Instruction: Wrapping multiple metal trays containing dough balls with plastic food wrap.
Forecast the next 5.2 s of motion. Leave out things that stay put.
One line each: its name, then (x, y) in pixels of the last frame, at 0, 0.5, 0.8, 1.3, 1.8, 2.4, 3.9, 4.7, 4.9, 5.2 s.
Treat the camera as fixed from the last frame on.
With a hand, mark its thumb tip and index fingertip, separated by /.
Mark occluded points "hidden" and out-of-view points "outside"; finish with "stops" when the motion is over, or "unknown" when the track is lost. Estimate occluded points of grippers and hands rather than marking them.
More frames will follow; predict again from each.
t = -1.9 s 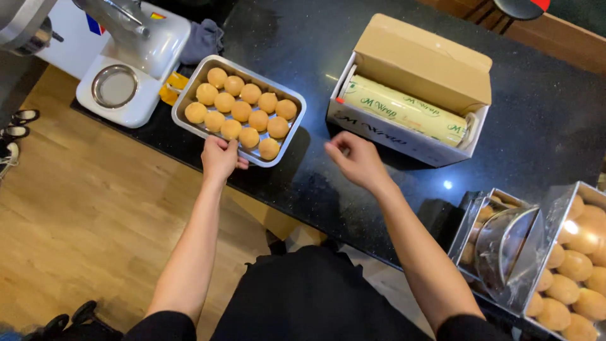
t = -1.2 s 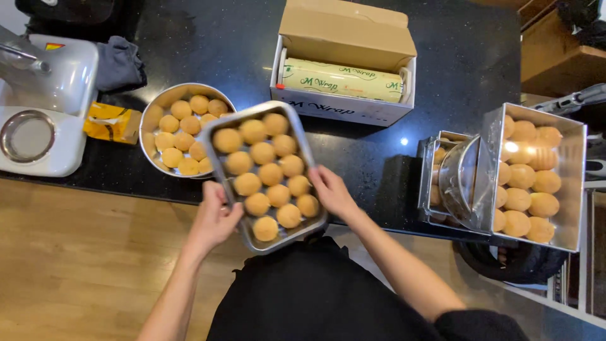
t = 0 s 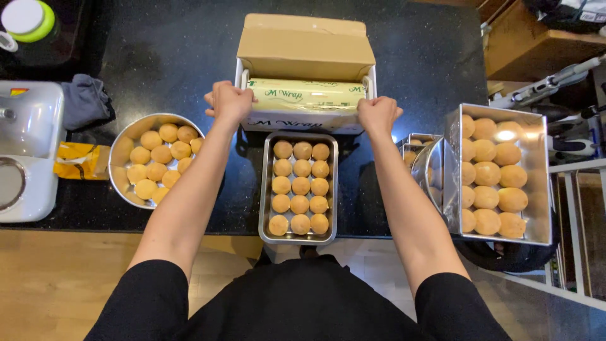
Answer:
rectangular steel tray of dough balls: (299, 188) (299, 188) (299, 188) (299, 188) (299, 188) (299, 188) (286, 200) (280, 205) (275, 207) (284, 209)
roll of plastic wrap: (306, 97) (304, 94) (293, 103) (296, 109) stops
clear plastic wrap sheet: (306, 106) (319, 60) (290, 203) (293, 186) (285, 189) (288, 183) (288, 200) (282, 201) (277, 203) (286, 207)
small red slide cutter: (230, 113) (230, 113) (230, 113) (230, 113) (230, 113) (352, 120) (362, 126) stops
left hand: (255, 99)/(250, 103) (185, 9)/(195, 28) (221, 279)/(222, 287) (248, 228)/(243, 239) (228, 155)/(235, 155) (231, 130)/(241, 134) (246, 174)/(248, 169) (236, 186)/(237, 181) (234, 223)/(238, 216) (245, 247)/(251, 252)
right hand: (363, 101)/(367, 108) (467, 52)/(470, 75) (358, 271)/(357, 280) (336, 233)/(335, 241) (282, 152)/(284, 143) (346, 119)/(349, 111) (329, 171)/(326, 165) (321, 173)/(316, 167) (328, 209)/(317, 200) (332, 238)/(325, 243)

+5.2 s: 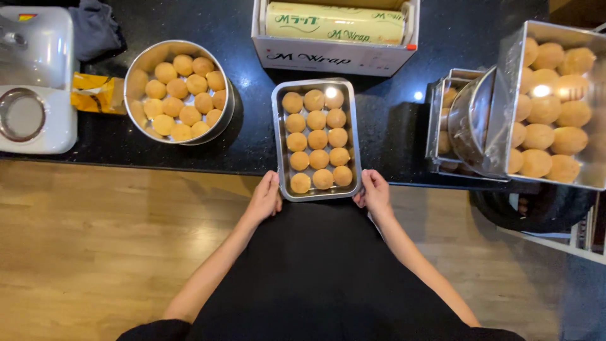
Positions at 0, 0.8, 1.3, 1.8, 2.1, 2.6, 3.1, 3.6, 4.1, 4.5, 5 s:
rectangular steel tray of dough balls: (316, 140) (314, 142) (319, 147) (513, 100) (580, 107) (591, 112) (583, 110) stops
round metal pan of dough balls: (178, 92) (178, 92) (178, 92) (178, 92) (178, 92) (178, 92) (173, 99) (287, 128) (318, 125) stops
clear plastic wrap sheet: (316, 140) (314, 141) (318, 147) (507, 102) (574, 108) (589, 113) (583, 110) stops
clear plastic wrap sheet: hidden hidden hidden hidden hidden hidden hidden hidden hidden (337, 38) outside
left hand: (276, 177)/(281, 183) (281, 188)/(284, 190) (284, 148)/(284, 153) (504, 28)/(476, 47) outside outside (177, 139)/(157, 143) (256, 154)/(227, 131) (280, 36)/(268, 40) (269, 14)/(267, 17) outside
right hand: (364, 172)/(356, 178) (358, 169)/(358, 174) (365, 123)/(360, 134) outside outside outside (397, 34)/(423, 27) (402, 36)/(409, 41) (391, 35)/(401, 47) (406, 22)/(412, 38) outside/(497, 2)

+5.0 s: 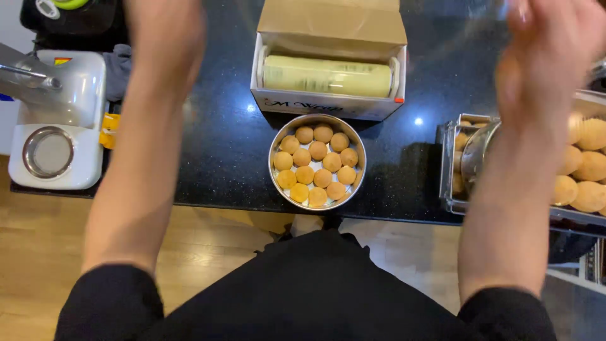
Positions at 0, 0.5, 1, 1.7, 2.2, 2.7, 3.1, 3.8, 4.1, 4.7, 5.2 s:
round metal pan of dough balls: (317, 162) (317, 162) (317, 162) (317, 162) (317, 162) (317, 162) (317, 162) (312, 177) stops
clear plastic wrap sheet: (341, 38) (318, 161) (320, 158) (325, 139) (319, 141) (323, 139) (322, 152) (312, 176) (314, 174) (312, 176) (312, 179)
small red slide cutter: (399, 100) (399, 100) (399, 100) (325, 94) (266, 95) stops
left hand: (248, 35)/(246, 52) (261, 203)/(267, 209) (253, 135)/(253, 139) (321, 91)/(335, 84) (272, 85)/(258, 84) (293, 81)/(296, 99) (279, 113)/(284, 124) (269, 161)/(274, 156) (263, 165)/(264, 163) (262, 163)/(261, 172) (263, 165)/(266, 177)
right hand: (475, 55)/(471, 75) (369, 209)/(364, 217) (393, 154)/(381, 153) (395, 106)/(387, 106) (372, 107)/(362, 109) (375, 96)/(365, 111) (368, 102)/(363, 115) (357, 164)/(350, 156) (366, 168)/(360, 163) (362, 167)/(364, 172) (366, 158)/(358, 168)

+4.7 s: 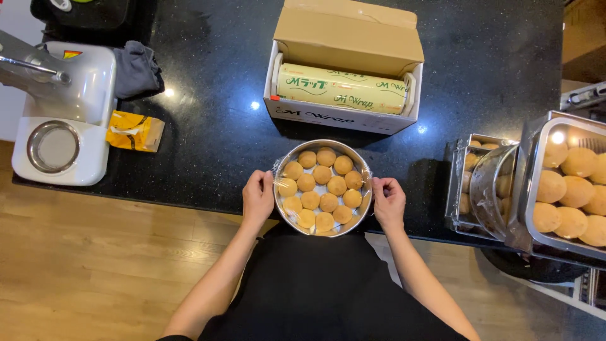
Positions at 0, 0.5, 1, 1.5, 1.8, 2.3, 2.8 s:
left hand: (271, 173)/(269, 181) (271, 172)/(273, 185) (278, 155)/(275, 167) (285, 150)/(288, 163) (286, 152)/(285, 155) (276, 206)/(282, 207) (274, 207)/(277, 214)
right hand: (374, 180)/(375, 185) (378, 171)/(369, 180) (376, 165)/(370, 174) (375, 164)/(369, 174) (373, 165)/(368, 175) (376, 208)/(364, 208) (365, 206)/(360, 214)

